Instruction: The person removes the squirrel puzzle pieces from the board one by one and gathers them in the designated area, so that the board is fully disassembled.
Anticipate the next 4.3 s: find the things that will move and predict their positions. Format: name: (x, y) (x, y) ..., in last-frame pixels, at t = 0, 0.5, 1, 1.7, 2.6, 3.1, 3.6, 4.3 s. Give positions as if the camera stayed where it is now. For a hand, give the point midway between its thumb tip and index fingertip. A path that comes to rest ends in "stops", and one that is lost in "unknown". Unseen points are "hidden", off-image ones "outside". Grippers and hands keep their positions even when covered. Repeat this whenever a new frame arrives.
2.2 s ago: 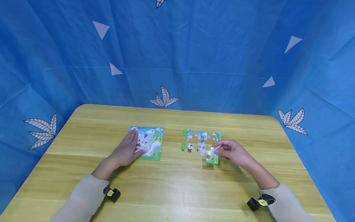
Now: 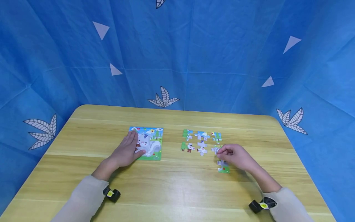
right hand: (218, 155) (192, 150) (169, 147) (153, 149) (151, 152) (151, 153) (151, 152) (151, 149)

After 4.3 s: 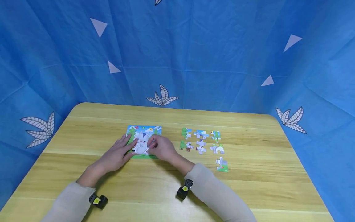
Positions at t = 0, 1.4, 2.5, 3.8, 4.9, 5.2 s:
white squirrel body puzzle piece: (142, 149) (153, 149) (199, 158) (204, 164) hidden hidden
right hand: (150, 148) (160, 146) (206, 153) (211, 158) (160, 146) (150, 148)

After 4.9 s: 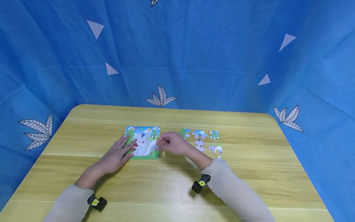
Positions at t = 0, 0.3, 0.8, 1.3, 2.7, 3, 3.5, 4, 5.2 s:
tree trunk and acorn puzzle piece: hidden hidden (129, 150) (129, 150) (129, 150) (129, 150) (129, 149) (128, 149) (140, 147)
right hand: (159, 147) (149, 148) (141, 147) (137, 148) (134, 149) (134, 149) (134, 148) (134, 147) (146, 143)

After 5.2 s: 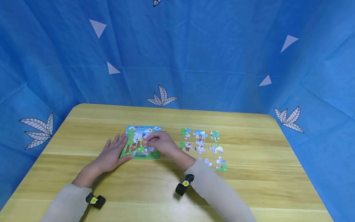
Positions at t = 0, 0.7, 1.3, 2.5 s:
tree trunk and acorn puzzle piece: (141, 146) (172, 148) (183, 160) (185, 161)
right hand: (147, 143) (177, 145) (189, 155) (192, 155)

